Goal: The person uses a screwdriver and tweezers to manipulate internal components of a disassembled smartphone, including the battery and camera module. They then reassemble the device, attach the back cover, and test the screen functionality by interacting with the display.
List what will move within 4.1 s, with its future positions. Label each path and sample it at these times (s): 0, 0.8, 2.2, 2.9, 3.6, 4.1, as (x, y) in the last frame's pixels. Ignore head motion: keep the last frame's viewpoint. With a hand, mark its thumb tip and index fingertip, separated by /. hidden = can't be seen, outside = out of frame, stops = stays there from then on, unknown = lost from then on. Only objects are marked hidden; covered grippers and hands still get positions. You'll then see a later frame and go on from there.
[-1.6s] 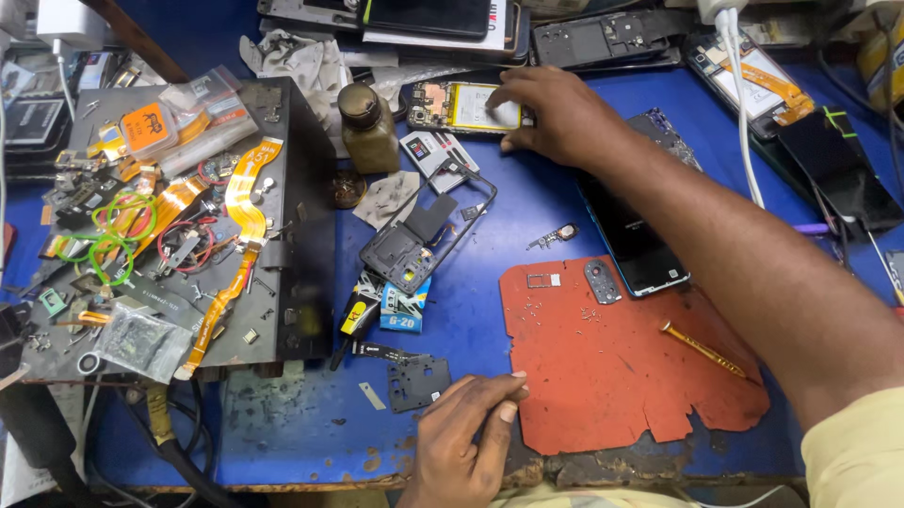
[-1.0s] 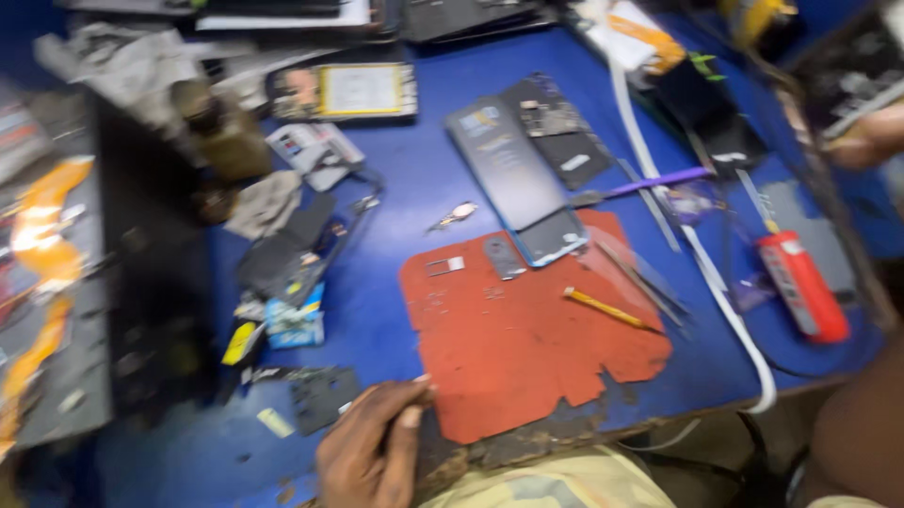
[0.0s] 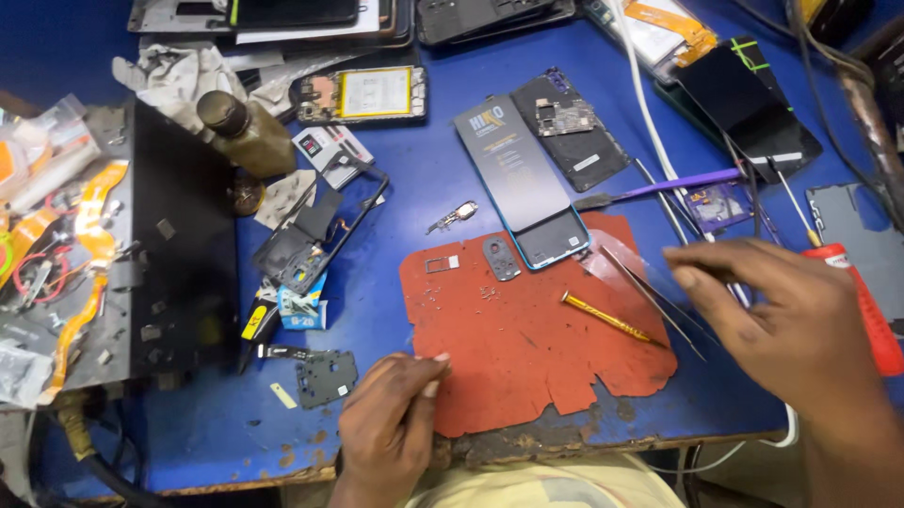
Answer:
smartphone with HIKO screen film and open back: (511, 162) (496, 173) (478, 212) (451, 382) (458, 389) (439, 373)
left hand: (428, 376)/(437, 360) (399, 398)/(402, 373) (383, 387)/(382, 354) (434, 374)/(431, 347) (446, 383)/(444, 349) (433, 366)/(428, 334)
right hand: (683, 271)/(680, 249) (477, 186)/(499, 115) (486, 235)/(482, 162) (495, 374)/(486, 366) (495, 380)/(500, 378) (507, 375)/(493, 358)

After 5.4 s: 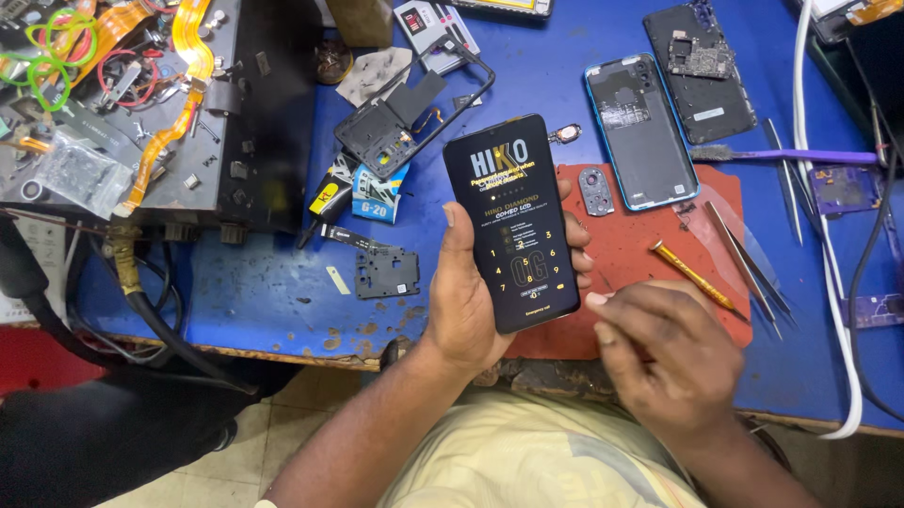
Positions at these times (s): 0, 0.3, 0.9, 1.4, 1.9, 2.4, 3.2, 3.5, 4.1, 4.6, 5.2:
smartphone with HIKO screen film and open back: (511, 223) (509, 223) (515, 236) (524, 244) (504, 227) (546, 260) (507, 228) (509, 230) (514, 236) (546, 255) (538, 252)
left hand: (438, 204)/(559, 191) (434, 205)/(559, 188) (445, 216)/(568, 201) (457, 222)/(575, 210) (432, 213)/(555, 193) (481, 242)/(582, 240) (432, 212)/(557, 195) (433, 215)/(558, 200) (445, 217)/(568, 200) (483, 244)/(581, 237) (474, 234)/(573, 221)
right hand: (603, 320)/(600, 295) (552, 345)/(546, 315) (598, 336)/(599, 310) (597, 332)/(601, 295) (582, 354)/(559, 322) (590, 294)/(604, 226) (587, 358)/(566, 329) (572, 350)/(549, 323) (601, 335)/(588, 310) (538, 344)/(548, 278) (544, 335)/(551, 283)

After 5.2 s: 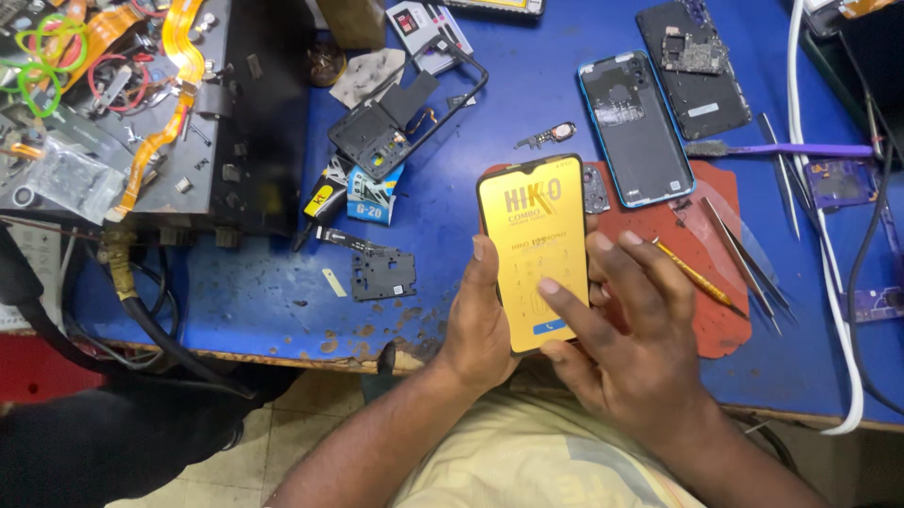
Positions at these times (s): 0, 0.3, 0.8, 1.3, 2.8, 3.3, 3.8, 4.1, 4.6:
smartphone with HIKO screen film and open back: (534, 254) (533, 246) (518, 245) (530, 255) (575, 324) (570, 317) (572, 319) (565, 317) (562, 313)
black plastic motherboard cover plate: (383, 275) (383, 275) (383, 275) (383, 275) (394, 285) (403, 286) (518, 304) (604, 272) (568, 295)
left hand: (469, 237)/(569, 222) (470, 236)/(562, 220) (452, 227)/(571, 213) (466, 235)/(575, 228) (382, 305)/(386, 246) (397, 295)/(390, 276) (508, 313)/(511, 273) (513, 354)/(515, 314) (504, 351)/(508, 304)
right hand: (541, 338)/(548, 284) (524, 352)/(521, 299) (562, 343)/(565, 296) (541, 365)/(537, 324) (615, 369)/(596, 327) (605, 359)/(600, 327) (540, 350)/(542, 295) (608, 322)/(627, 263) (588, 357)/(587, 305)

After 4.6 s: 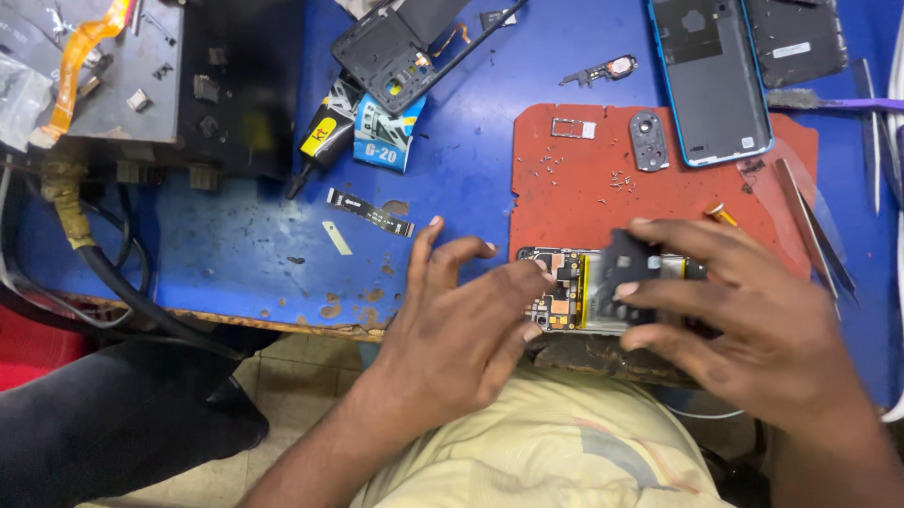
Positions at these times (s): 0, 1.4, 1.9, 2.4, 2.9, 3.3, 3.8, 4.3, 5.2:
black plastic motherboard cover plate: (629, 278) (542, 295) (540, 293) (544, 295) (544, 293) (541, 294) (542, 288) stops
left hand: (527, 331)/(538, 278) (511, 333)/(531, 248) (507, 332)/(531, 249) (512, 332)/(533, 249) (510, 332)/(536, 249) (509, 330)/(535, 245) (480, 326)/(516, 277) (488, 335)/(519, 288) (474, 336)/(505, 287)
right hand: (629, 345)/(637, 286) (556, 349)/(539, 314) (552, 352)/(545, 306) (560, 353)/(547, 315) (564, 346)/(548, 310) (561, 344)/(551, 310) (558, 346)/(552, 310) (552, 344)/(538, 288) (552, 345)/(544, 293)

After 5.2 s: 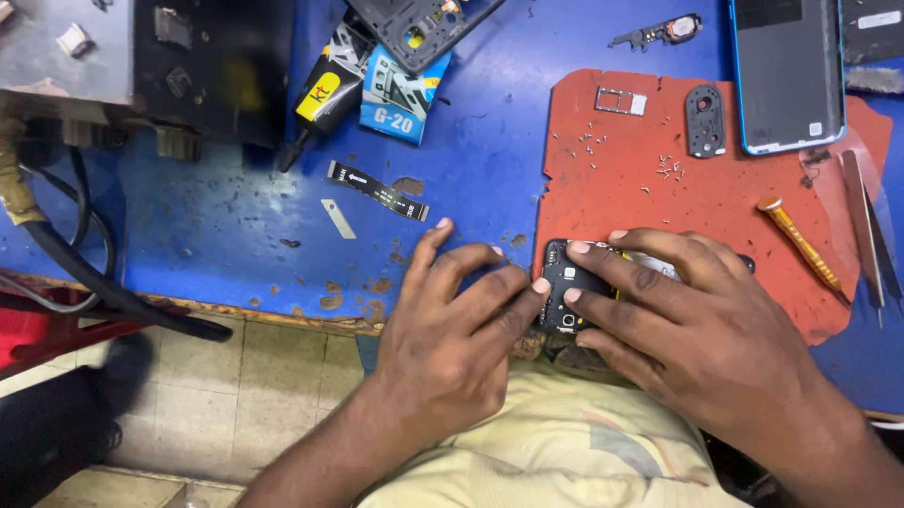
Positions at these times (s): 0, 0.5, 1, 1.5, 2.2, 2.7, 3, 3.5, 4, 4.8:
gold precision screwdriver: (802, 246) (802, 246) (802, 246) (802, 246) (881, 241) (740, 127) (734, 127) (731, 129) (753, 253) (738, 264)
left hand: (498, 335)/(539, 284) (507, 340)/(542, 283) (569, 339)/(594, 246) (570, 339)/(592, 246) (567, 341)/(597, 250) (568, 335)/(588, 246) (568, 337)/(593, 246) (569, 339)/(588, 253) (567, 338)/(590, 245) (569, 337)/(596, 240)
right hand: (584, 349)/(580, 292) (593, 353)/(597, 304) (603, 355)/(603, 308) (619, 377)/(610, 341) (833, 246)/(899, 208) (698, 146)/(781, 116) (690, 143)/(777, 111) (688, 143)/(770, 114) (718, 266)/(809, 247) (702, 280)/(783, 261)

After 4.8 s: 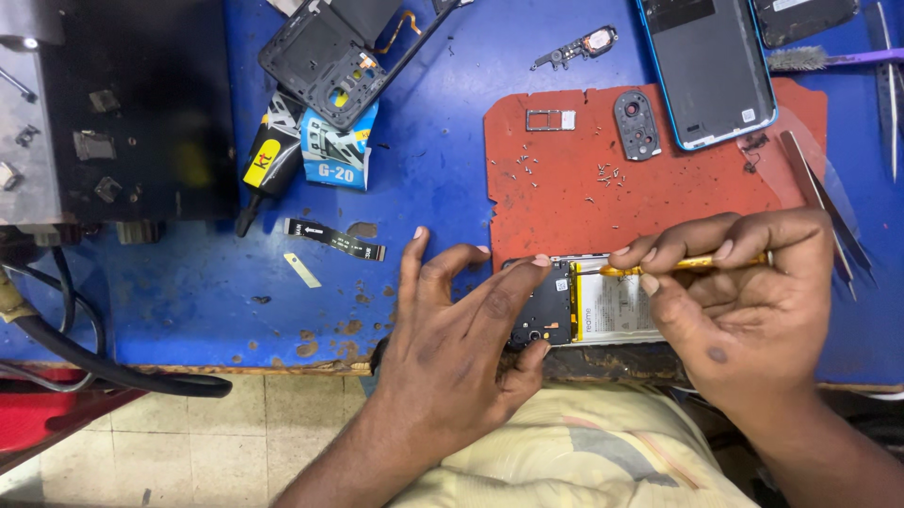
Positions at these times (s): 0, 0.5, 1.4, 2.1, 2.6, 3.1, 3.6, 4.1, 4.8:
smartphone with HIKO screen film and open back: (602, 301) (600, 301) (600, 303) (597, 309) (593, 304) (589, 308) (602, 310) (600, 313) (582, 320)
gold precision screwdriver: (678, 264) (671, 283) (634, 299) (616, 291) (586, 290) (581, 283) (652, 174) (651, 189) (598, 323)
left hand: (533, 350)/(536, 257) (533, 350)/(535, 260) (532, 355)/(533, 264) (532, 353)/(533, 258) (528, 351)/(529, 260) (528, 355)/(519, 255) (544, 367)/(524, 254) (499, 314)/(482, 264) (503, 311)/(496, 297)
right hand: (656, 278)/(727, 252) (650, 300)/(724, 279) (623, 321)/(656, 307) (616, 310)/(645, 282) (595, 314)/(621, 303) (584, 305)/(616, 276) (625, 188)/(685, 142) (628, 194)/(687, 151) (588, 318)/(657, 283)

